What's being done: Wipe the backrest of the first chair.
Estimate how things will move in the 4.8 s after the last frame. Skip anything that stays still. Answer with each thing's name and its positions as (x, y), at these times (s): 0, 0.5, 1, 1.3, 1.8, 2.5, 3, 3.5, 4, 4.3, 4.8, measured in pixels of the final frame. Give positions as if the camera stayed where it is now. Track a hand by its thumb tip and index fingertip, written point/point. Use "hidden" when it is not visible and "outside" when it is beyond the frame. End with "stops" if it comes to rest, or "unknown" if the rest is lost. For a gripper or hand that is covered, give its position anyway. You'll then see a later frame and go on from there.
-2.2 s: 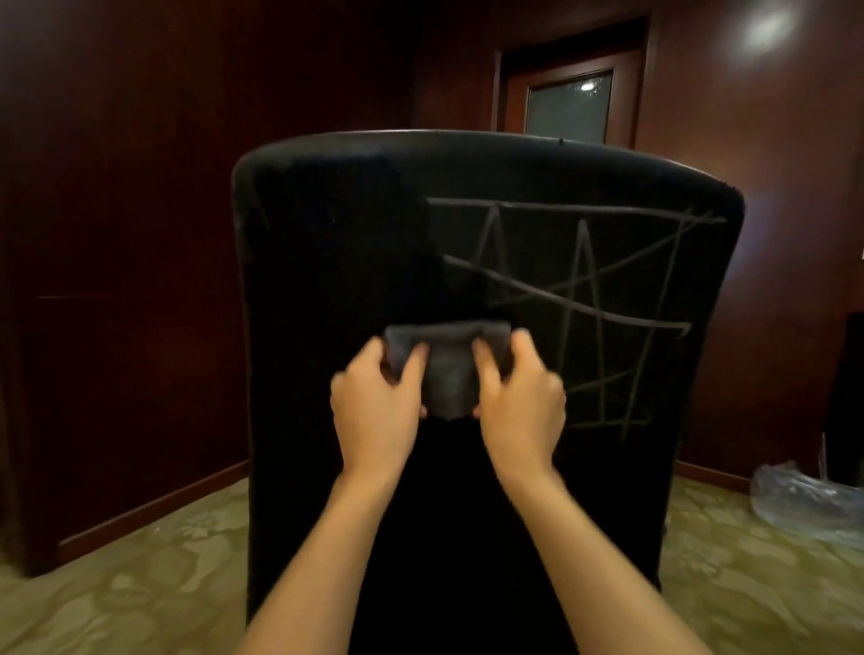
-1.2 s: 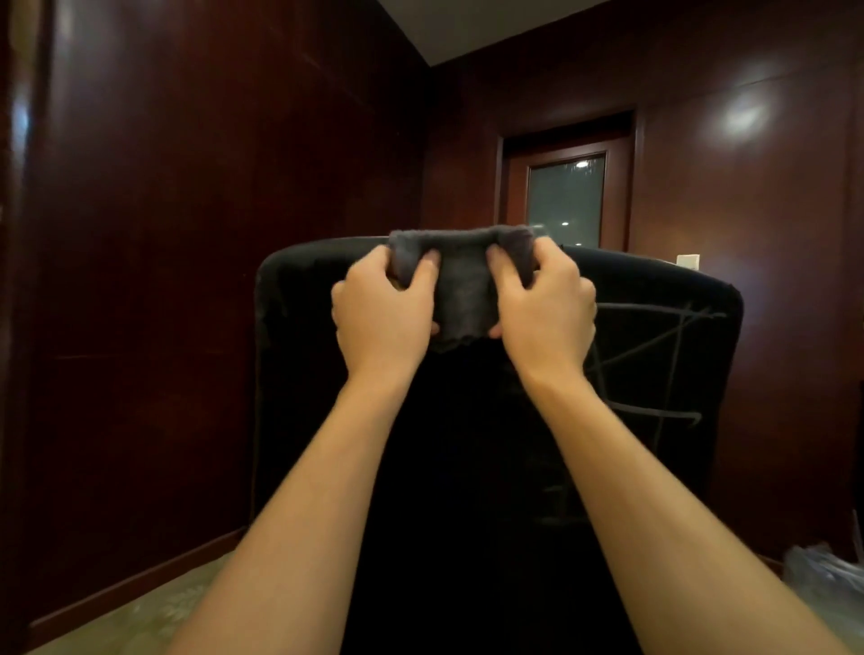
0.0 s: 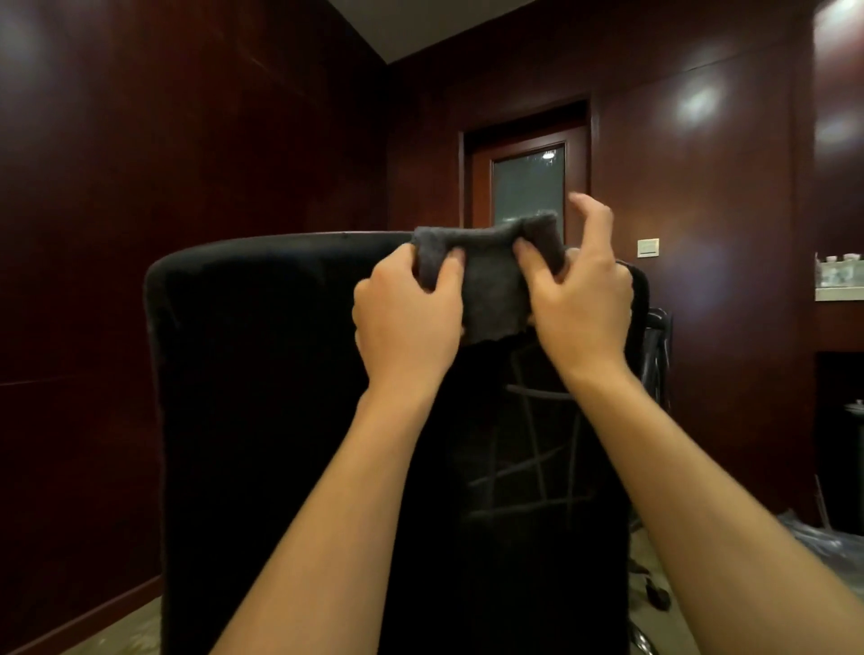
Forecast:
dark gray cloth: (490, 275) (443, 398) (468, 314) (454, 499) (482, 435) (507, 541) (556, 293) (573, 299) (608, 408) (636, 306) (572, 317)
black leather swivel chair: (398, 459) (398, 459) (398, 459) (398, 459) (398, 459) (398, 459) (398, 459) (398, 459) (398, 459) (424, 436) (401, 450)
left hand: (458, 242)/(448, 279) (414, 367)/(407, 393) (434, 285)/(420, 326) (424, 480)/(407, 494) (458, 422)/(439, 440) (483, 535)/(459, 539) (533, 257)/(509, 277) (552, 273)/(516, 289) (593, 366)/(559, 365) (622, 272)/(592, 291) (575, 277)/(528, 291)
right hand: (519, 240)/(563, 203) (475, 377)/(524, 317) (504, 272)/(521, 289) (484, 474)/(500, 472) (513, 412)/(527, 416) (533, 523)/(542, 529) (594, 257)/(597, 270) (606, 269)/(610, 289) (628, 398)/(635, 409) (654, 279)/(645, 287) (594, 283)/(617, 302)

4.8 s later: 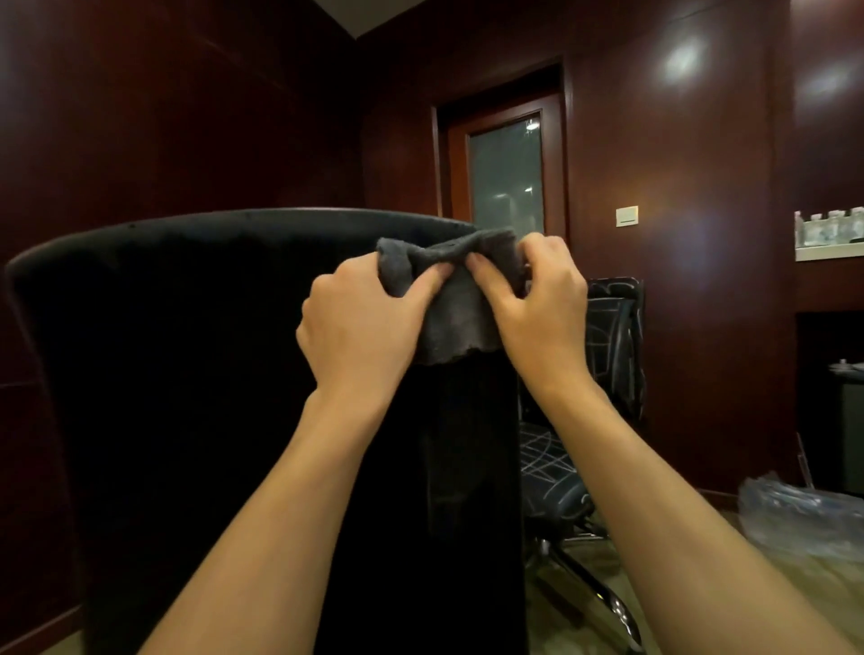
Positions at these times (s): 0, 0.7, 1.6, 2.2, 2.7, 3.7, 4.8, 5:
dark gray cloth: (454, 292) (384, 391) (470, 617) (476, 496) (479, 271) (179, 256) (119, 516) (154, 643)
black leather swivel chair: (290, 439) (270, 467) (315, 458) (302, 453) (278, 442) (231, 438) (268, 477) (262, 485)
left hand: (445, 249)/(409, 267) (358, 352)/(336, 369) (460, 603)/(425, 627) (459, 470)/(431, 482) (444, 218)/(424, 246) (113, 209)/(108, 232) (85, 491)/(94, 515) (128, 614)/(137, 641)
right hand: (473, 254)/(501, 273) (413, 361)/(442, 368) (494, 585)/(508, 606) (508, 462)/(522, 475) (521, 229)/(527, 253) (194, 194)/(232, 197) (147, 493)/(164, 481) (173, 615)/(200, 584)

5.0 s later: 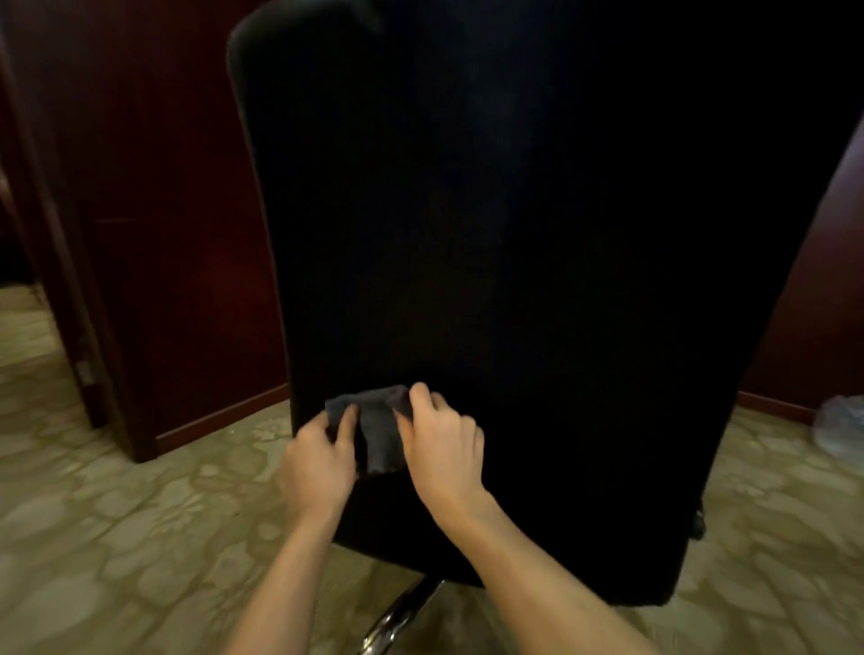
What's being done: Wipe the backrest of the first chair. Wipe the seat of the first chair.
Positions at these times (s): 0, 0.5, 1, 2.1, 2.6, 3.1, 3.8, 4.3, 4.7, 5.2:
dark gray cloth: (375, 425) (355, 468) (379, 463) (541, 546) outside (459, 572) (455, 549) (446, 554) (409, 543) (448, 540)
black leather swivel chair: (520, 284) (520, 284) (510, 346) (547, 440) (515, 468) (524, 462) (546, 440) (492, 450) (454, 450) (467, 442)
left hand: (349, 401)/(352, 423) (333, 442)/(338, 473) (350, 433)/(354, 451) (515, 524)/(518, 534) outside/(455, 644) (441, 590)/(434, 574) (426, 547)/(424, 544) (414, 563)/(398, 554) (378, 539)/(382, 538) (418, 535)/(417, 536)
right hand: (394, 406)/(408, 387) (379, 458)/(389, 447) (406, 461)/(414, 461) (577, 532)/(576, 540) (520, 642)/(515, 638) (478, 564)/(483, 563) (486, 549)/(495, 550) (478, 547)/(488, 544) (435, 546)/(441, 546) (474, 547)/(481, 550)

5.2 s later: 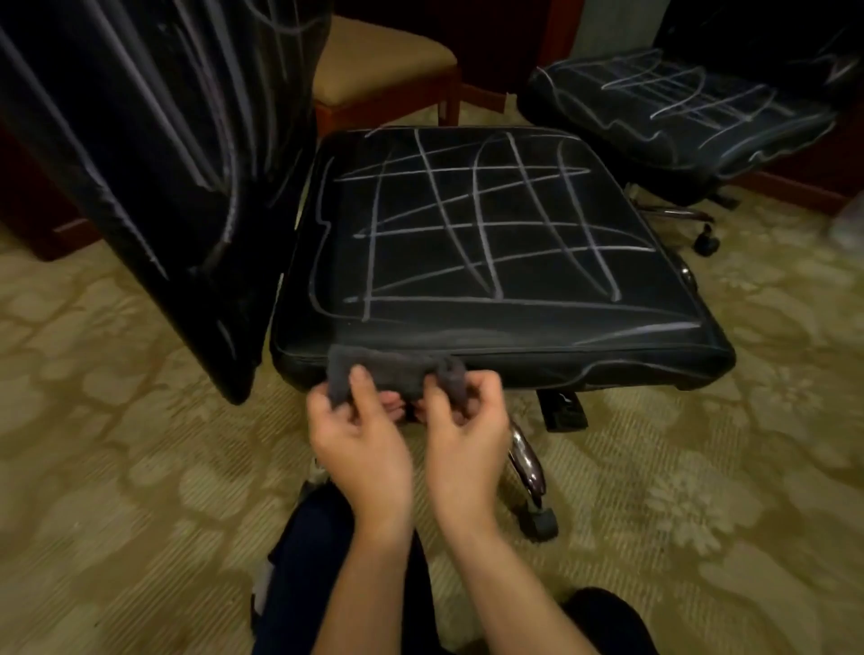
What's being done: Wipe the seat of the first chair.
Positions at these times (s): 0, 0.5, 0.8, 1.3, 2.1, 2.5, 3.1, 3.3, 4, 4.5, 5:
dark gray cloth: (397, 375) (500, 375) (402, 351) (508, 382) (613, 443) (559, 485) (498, 468) (529, 434) (551, 400) (435, 388) (444, 388)
black leather swivel chair: (412, 236) (414, 229) (401, 229) (419, 223) (464, 227) (467, 245) (493, 241) (475, 233) (483, 230) (478, 219) (468, 219)
left hand: (353, 370)/(352, 369) (459, 360)/(452, 362) (364, 337)/(358, 343) (476, 369)/(469, 373) (578, 423)/(573, 434) (519, 474)/(516, 477) (480, 472)/(458, 474) (514, 435)/(499, 436) (527, 395)/(513, 397) (401, 377)/(395, 380) (415, 378)/(407, 383)
right hand: (433, 383)/(443, 388) (536, 391)/(547, 387) (438, 374)/(449, 380) (537, 401)/(547, 404) (637, 460)/(648, 464) (586, 496)/(599, 498) (511, 468)/(512, 467) (542, 436)/(543, 434) (568, 403)/(573, 401) (467, 394)/(474, 397) (473, 394)/(483, 401)

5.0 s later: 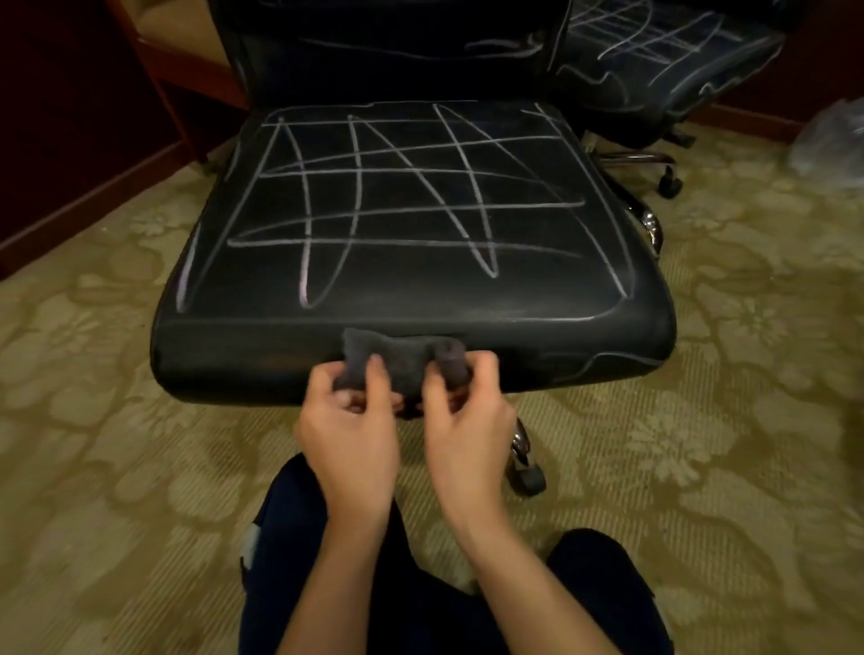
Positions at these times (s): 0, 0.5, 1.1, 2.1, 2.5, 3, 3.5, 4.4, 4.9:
dark gray cloth: (405, 363) (565, 365) (640, 379) (517, 408) (425, 413) (374, 393) (408, 348) (319, 410) (402, 416)
black leather swivel chair: (405, 186) (412, 186) (422, 184) (453, 200) (461, 198) (456, 194) (447, 184) (371, 178) (379, 185)
left hand: (374, 357)/(367, 363) (543, 359)/(529, 363) (618, 376)/(601, 381) (514, 423)/(493, 423) (408, 414)/(396, 420) (346, 399)/(326, 408) (379, 347)/(366, 355) (281, 394)/(288, 408) (396, 430)/(378, 405)
right hand: (434, 366)/(446, 371) (594, 369)/(605, 376) (666, 384)/(668, 379) (532, 396)/(531, 388) (447, 408)/(450, 407) (402, 384)/(409, 385) (439, 341)/(443, 342) (338, 351)/(361, 356) (428, 388)/(423, 348)

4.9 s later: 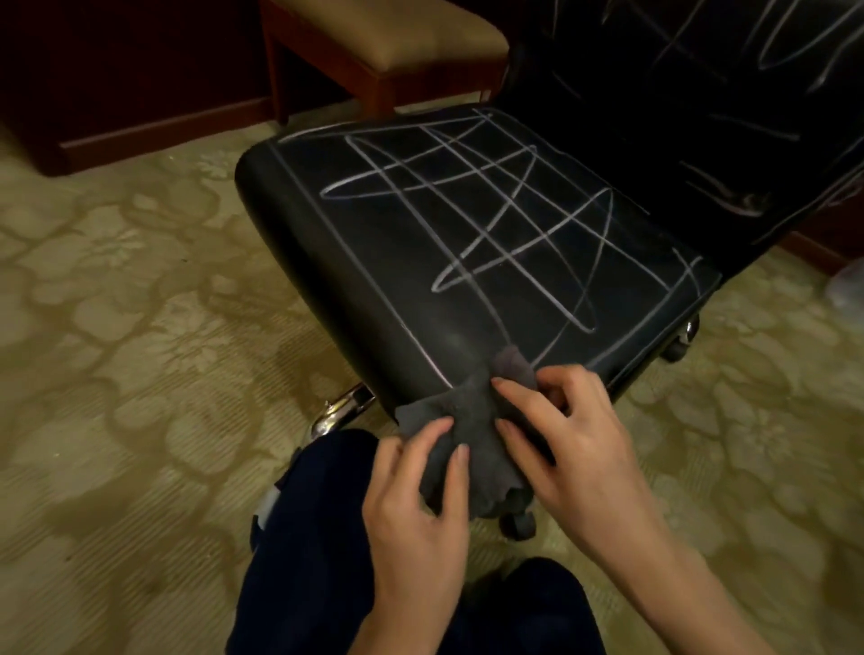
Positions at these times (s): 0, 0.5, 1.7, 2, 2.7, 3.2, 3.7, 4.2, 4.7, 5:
dark gray cloth: (473, 435) (468, 415) (385, 302) (490, 356) (317, 308) (357, 303) (364, 284) (414, 358) (488, 343) (567, 326)
black leather swivel chair: (520, 216) (518, 210) (507, 212) (511, 210) (502, 208) (497, 203) (494, 200) (492, 195) (501, 181) (501, 183)
left hand: (464, 447)/(452, 417) (460, 415)/(445, 391) (366, 312)/(360, 286) (476, 371)/(475, 342) (288, 312)/(283, 283) (331, 282)/(335, 264) (344, 257)/(349, 241) (395, 349)/(408, 328) (472, 323)/(484, 312) (562, 295)/(567, 292)
right hand: (506, 416)/(507, 377) (497, 391)/(498, 374) (407, 295)/(411, 290) (512, 349)/(514, 338) (348, 297)/(356, 298) (385, 289)/(394, 295) (389, 269)/(398, 271) (437, 375)/(443, 363) (515, 347)/(518, 344) (588, 323)/(588, 323)

